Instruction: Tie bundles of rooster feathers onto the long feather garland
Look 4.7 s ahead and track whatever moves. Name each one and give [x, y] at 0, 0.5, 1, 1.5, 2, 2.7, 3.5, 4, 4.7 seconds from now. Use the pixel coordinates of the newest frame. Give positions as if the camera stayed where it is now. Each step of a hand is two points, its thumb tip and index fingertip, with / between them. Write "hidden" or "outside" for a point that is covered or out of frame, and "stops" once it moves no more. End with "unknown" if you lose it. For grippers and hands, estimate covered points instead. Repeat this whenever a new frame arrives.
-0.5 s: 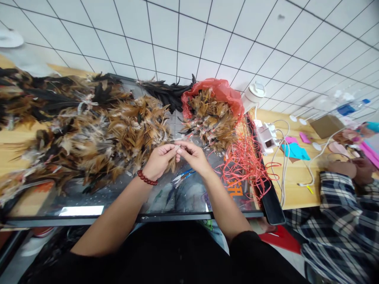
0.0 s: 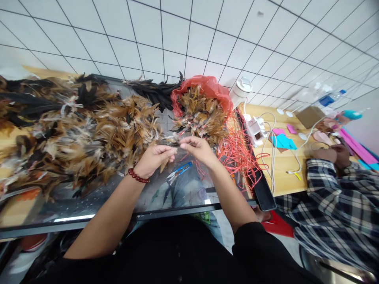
small brown feather bundle: [170, 150] [163, 152] [169, 151] [174, 154] [173, 152] [177, 152] [181, 157] [175, 151] [169, 151]
left hand: [178, 152]/[175, 155] [167, 141]/[166, 143] [174, 147]/[173, 150] [180, 157]/[179, 160] [179, 153]/[174, 149] [181, 157]/[176, 146] [183, 161]/[179, 158] [178, 152]/[172, 151] [176, 149]/[174, 147]
right hand: [182, 145]/[181, 145] [192, 151]/[189, 153] [183, 150]/[177, 149] [177, 146]/[175, 151] [180, 150]/[176, 154] [175, 148]/[178, 151] [177, 150]/[180, 154] stops

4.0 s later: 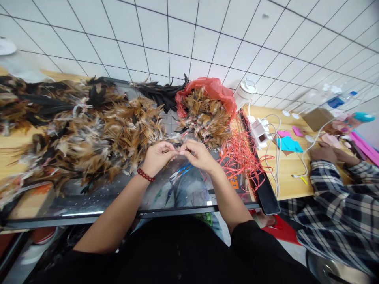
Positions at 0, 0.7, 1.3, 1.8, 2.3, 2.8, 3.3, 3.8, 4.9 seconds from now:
small brown feather bundle: [178, 151] [172, 151] [172, 151] [173, 150] [176, 150] [174, 146] [172, 146] [175, 149] [177, 147]
left hand: [181, 153]/[175, 151] [179, 149]/[177, 148] [171, 145]/[170, 143] [173, 145]/[171, 144] [176, 147]/[173, 143] [176, 146]/[164, 132] [172, 144]/[170, 145] [176, 147]/[173, 148] [180, 148]/[178, 154]
right hand: [180, 152]/[182, 156] [181, 153]/[184, 155] [177, 146]/[176, 148] [184, 142]/[186, 144] [179, 144]/[183, 148] [178, 148]/[181, 149] [175, 152]/[178, 153] [179, 148]/[180, 151] [179, 149]/[177, 152]

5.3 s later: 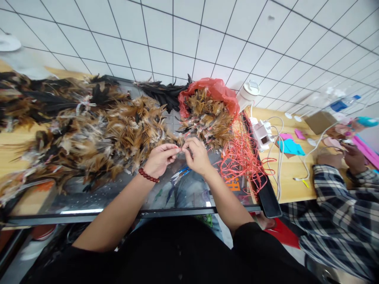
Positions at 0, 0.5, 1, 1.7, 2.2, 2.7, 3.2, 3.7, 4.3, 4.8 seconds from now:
small brown feather bundle: [180, 148] [177, 147] [176, 146] [175, 142] [178, 145] [178, 147] [179, 152] [179, 153] [179, 151] [179, 149]
left hand: [182, 150]/[178, 148] [178, 151]/[175, 146] [175, 149]/[178, 146] [177, 155]/[177, 152] [175, 150]/[177, 150] [175, 145]/[169, 146] [183, 153]/[178, 151] [183, 152]/[179, 152] [183, 151]/[178, 151] [180, 151]/[174, 147]
right hand: [184, 151]/[182, 150] [181, 152]/[178, 152] [180, 153]/[181, 153] [178, 152]/[181, 142] [187, 143]/[186, 147] [184, 145]/[184, 149] [184, 147]/[183, 150] [182, 146]/[179, 147] [182, 149]/[181, 152] [185, 151]/[176, 142]

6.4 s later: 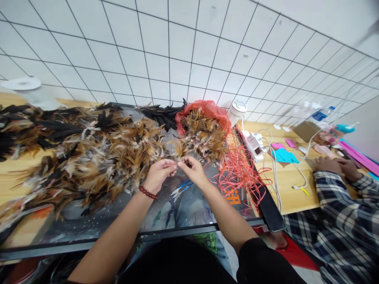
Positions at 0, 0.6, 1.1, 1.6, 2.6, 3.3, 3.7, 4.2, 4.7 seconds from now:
small brown feather bundle: [179, 152] [190, 162] [204, 150] [206, 146] hidden hidden hidden hidden hidden
small dark and tan feather bundle: hidden hidden [176, 158] [176, 158] [176, 158] [176, 158] [175, 157] [166, 155] [161, 156]
left hand: [181, 167]/[176, 165] [179, 167]/[181, 169] [177, 167]/[178, 154] [162, 159]/[167, 150] [162, 159]/[169, 153] [160, 157]/[164, 149] [161, 157]/[163, 150] [173, 163]/[171, 155] [167, 156]/[166, 161]
right hand: [178, 163]/[181, 164] [179, 164]/[180, 166] [198, 154]/[201, 153] [205, 156]/[208, 145] [180, 170]/[174, 165] [173, 160]/[174, 153] [183, 160]/[183, 162] [167, 158]/[172, 156] [163, 162]/[166, 159]

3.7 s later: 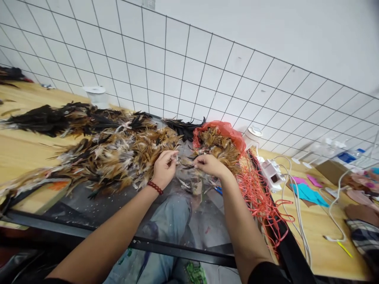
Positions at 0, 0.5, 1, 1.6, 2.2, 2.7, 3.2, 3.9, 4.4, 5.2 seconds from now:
small dark and tan feather bundle: [187, 163] [181, 157] [176, 157] [181, 163] [178, 159] [183, 160] [182, 161] [181, 165] [173, 158] [184, 165]
left hand: [175, 159]/[179, 153] [186, 166]/[185, 159] [182, 157]/[179, 163] [185, 160]/[181, 164] [183, 160]/[181, 158] [187, 164]/[183, 162] [182, 160]/[181, 161] [185, 162]/[182, 164] [176, 154]/[175, 157] [187, 168]/[186, 168]
right hand: [195, 167]/[194, 170] [181, 160]/[186, 160] [177, 162]/[180, 161] [183, 159]/[185, 160] [188, 155]/[194, 160] [183, 156]/[187, 164] [186, 155]/[189, 159] [190, 153]/[191, 155] [182, 178]/[183, 178] [184, 153]/[189, 156]

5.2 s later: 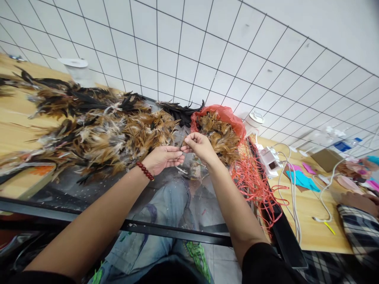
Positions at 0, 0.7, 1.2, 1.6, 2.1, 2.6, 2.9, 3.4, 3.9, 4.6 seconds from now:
small dark and tan feather bundle: [181, 150] [164, 144] [180, 148] [178, 152] [179, 150] [177, 152] [177, 155] [176, 151] [173, 152] [176, 154]
left hand: [184, 154]/[183, 154] [163, 135]/[163, 136] [180, 146]/[176, 147] [183, 150]/[178, 151] [181, 148]/[176, 148] [180, 145]/[176, 146] [182, 148]/[179, 150] [176, 142]/[175, 143] [172, 138]/[170, 140] [184, 149]/[179, 152]
right hand: [180, 138]/[186, 141] [168, 164]/[164, 160] [191, 146]/[189, 146] [191, 141]/[192, 143] [182, 153]/[177, 141] [186, 145]/[183, 147] [184, 146]/[181, 148] [181, 145]/[182, 142] [186, 157]/[185, 155] [185, 153]/[186, 151]

